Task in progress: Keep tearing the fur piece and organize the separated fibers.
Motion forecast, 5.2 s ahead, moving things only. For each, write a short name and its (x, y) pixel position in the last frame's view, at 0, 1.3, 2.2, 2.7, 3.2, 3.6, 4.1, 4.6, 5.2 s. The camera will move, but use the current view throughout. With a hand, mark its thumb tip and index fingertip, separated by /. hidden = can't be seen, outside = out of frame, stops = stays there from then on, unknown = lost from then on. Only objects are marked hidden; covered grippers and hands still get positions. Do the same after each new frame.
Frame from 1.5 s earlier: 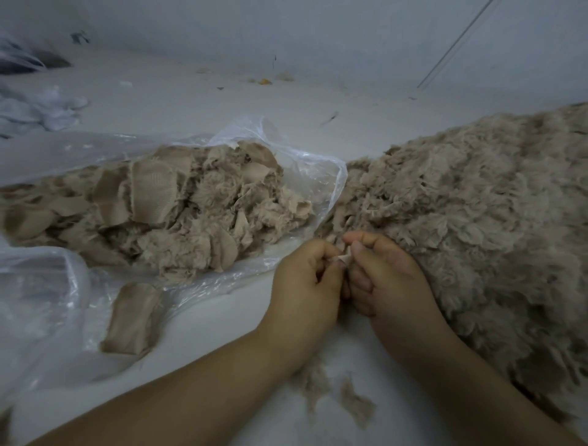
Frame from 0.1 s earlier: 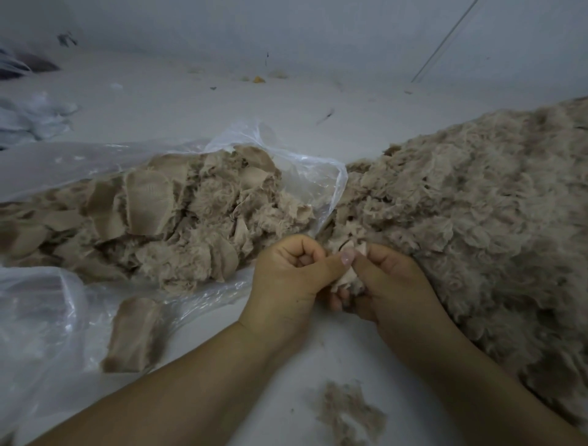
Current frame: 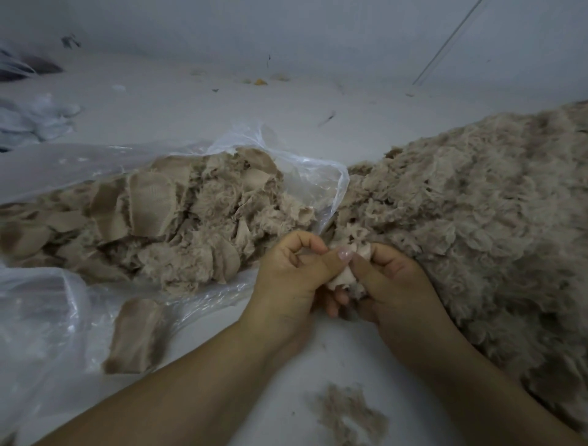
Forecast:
small tan fur piece: (349, 271) (354, 310) (335, 264) (329, 249) (259, 218) stops
small tan fur piece: hidden hidden hidden hidden (336, 280) (342, 279) (343, 275) (351, 289) (360, 285)
left hand: (352, 256)/(332, 256) (356, 318)/(352, 314) (314, 235)/(324, 256) (317, 237)/(312, 248) (340, 263)/(325, 263) (343, 265)/(335, 273) (345, 259)/(352, 270) (338, 250)/(337, 285) (347, 274)/(353, 272)
right hand: (344, 251)/(338, 273) (358, 246)/(354, 274) (349, 250)/(339, 272) (365, 238)/(347, 269) (354, 250)/(341, 262) (345, 264)/(328, 253) (342, 259)/(337, 276) (346, 272)/(341, 278) (373, 233)/(347, 266)

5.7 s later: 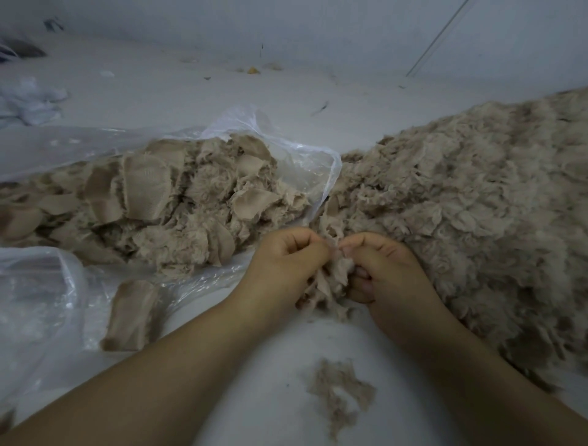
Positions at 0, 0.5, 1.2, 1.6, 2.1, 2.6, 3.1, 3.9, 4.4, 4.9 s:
small tan fur piece: (333, 278) (329, 275) (345, 263) (345, 262) (338, 265) (332, 269) (350, 250) (352, 244) (295, 195) hidden
left hand: (335, 247)/(326, 265) (335, 243)/(342, 247) (343, 239)/(332, 251) (334, 232)/(333, 240) (340, 234)/(336, 248) (324, 220)/(336, 234) (345, 244)/(330, 266) (369, 306)/(352, 310) (278, 198)/(274, 204) (320, 253)/(333, 210)
right hand: (341, 252)/(339, 258) (333, 247)/(333, 267) (356, 243)/(366, 259) (354, 235)/(348, 256) (351, 228)/(325, 258) (331, 248)/(313, 264) (348, 228)/(335, 250) (356, 223)/(337, 247) (354, 222)/(332, 252) (360, 219)/(331, 250)

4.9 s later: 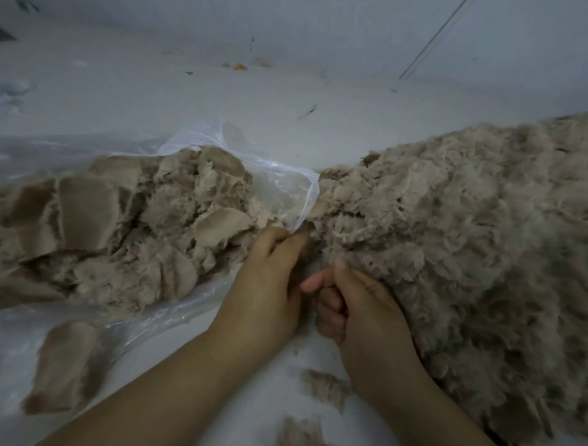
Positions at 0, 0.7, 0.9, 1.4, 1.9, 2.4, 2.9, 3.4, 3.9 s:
small tan fur piece: hidden (299, 255) (303, 246) (303, 295) (321, 279) (316, 275) (309, 312) (303, 310) (300, 317)
left hand: (294, 283)/(309, 237) (300, 243)/(294, 242) (310, 231)/(302, 239) (314, 270)/(324, 281) (312, 265)/(308, 275) (323, 320)/(292, 359) (317, 307)/(297, 304) (311, 272)/(302, 284) (308, 258)/(295, 277)
right hand: (335, 255)/(303, 290) (328, 264)/(303, 271) (322, 266)/(300, 270) (318, 261)/(294, 257) (320, 267)/(298, 273) (316, 278)/(298, 269) (317, 274)/(313, 292) (306, 277)/(297, 295) (309, 286)/(302, 301)

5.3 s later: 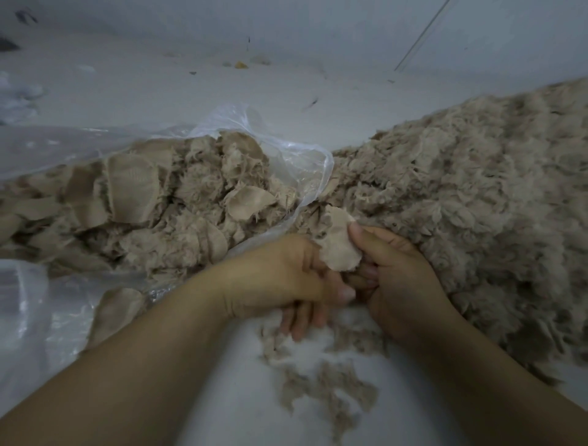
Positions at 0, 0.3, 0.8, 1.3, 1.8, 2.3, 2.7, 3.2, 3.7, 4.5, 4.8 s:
small tan fur piece: (338, 243) (325, 225) (265, 188) (264, 202) stops
small tan fur piece: hidden hidden hidden hidden hidden (315, 226) (324, 231) (331, 236) (326, 230) (343, 239) (333, 253)
left hand: (354, 302)/(335, 308) (324, 217)/(308, 233) (258, 217)/(263, 219) (330, 259)/(335, 248) (335, 259)/(337, 268) (311, 246)/(306, 228) (329, 236)/(326, 244) (338, 242)/(333, 245) (310, 214)/(301, 227) (330, 231)/(337, 211) (330, 233)/(321, 233)
right hand: (350, 222)/(339, 246) (351, 223)/(338, 242) (348, 225)/(334, 244) (350, 225)/(337, 234) (357, 220)/(328, 234) (351, 223)/(324, 238) (347, 227)/(327, 226) (340, 228)/(343, 242) (348, 228)/(364, 245) (362, 205)/(348, 232) (339, 226)/(330, 248)

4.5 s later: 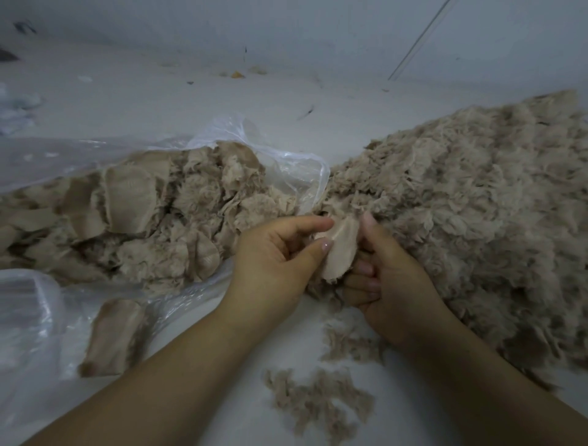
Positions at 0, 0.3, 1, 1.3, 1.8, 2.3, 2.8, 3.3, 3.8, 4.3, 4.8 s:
small tan fur piece: (338, 248) (328, 261) (336, 268) (335, 254) (335, 254) (300, 220) (260, 207) (255, 214) stops
small tan fur piece: hidden hidden (309, 228) (309, 228) (309, 228) (309, 228) (309, 228) (318, 244) (322, 242) (320, 251) (323, 246)
left hand: (326, 239)/(332, 221) (325, 242)/(317, 242) (297, 221)/(299, 236) (348, 309)/(330, 325) (339, 268)/(306, 292) (293, 220)/(290, 211) (255, 231)/(251, 228) (310, 245)/(322, 238) (324, 240)/(312, 252) (310, 268)/(318, 236) (294, 265)/(311, 235)
right hand: (357, 214)/(343, 241) (334, 234)/(326, 256) (343, 248)/(355, 273) (345, 239)/(369, 268) (349, 230)/(356, 261) (337, 242)/(332, 261) (338, 244)/(323, 257) (332, 244)/(319, 260) (336, 240)/(350, 265) (346, 231)/(358, 254) (348, 228)/(355, 252)

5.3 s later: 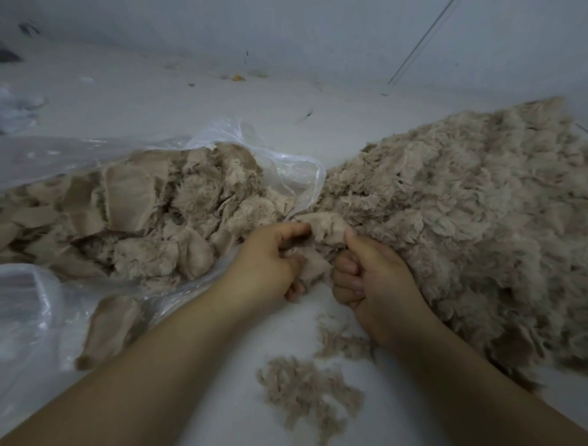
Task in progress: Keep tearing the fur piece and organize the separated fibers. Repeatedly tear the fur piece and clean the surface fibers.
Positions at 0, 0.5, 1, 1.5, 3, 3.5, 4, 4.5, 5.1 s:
small tan fur piece: (317, 244) (316, 261) (297, 270) (323, 248) (354, 237) (351, 240) (317, 251) (234, 193) (232, 211)
small tan fur piece: hidden hidden hidden hidden (308, 231) (308, 231) (308, 231) (308, 231) (323, 237)
left hand: (300, 255)/(308, 226) (317, 255)/(327, 241) (307, 254)/(316, 218) (332, 246)/(311, 238) (327, 303)/(340, 308) (333, 280)/(325, 284) (299, 232)/(301, 234) (235, 216)/(230, 218) (319, 240)/(339, 233)
right hand: (343, 229)/(352, 252) (336, 230)/(337, 260) (323, 247)/(312, 258) (331, 240)/(324, 254) (355, 223)/(332, 235) (350, 224)/(334, 240) (335, 237)/(329, 259) (334, 240)/(318, 250) (333, 231)/(326, 252)

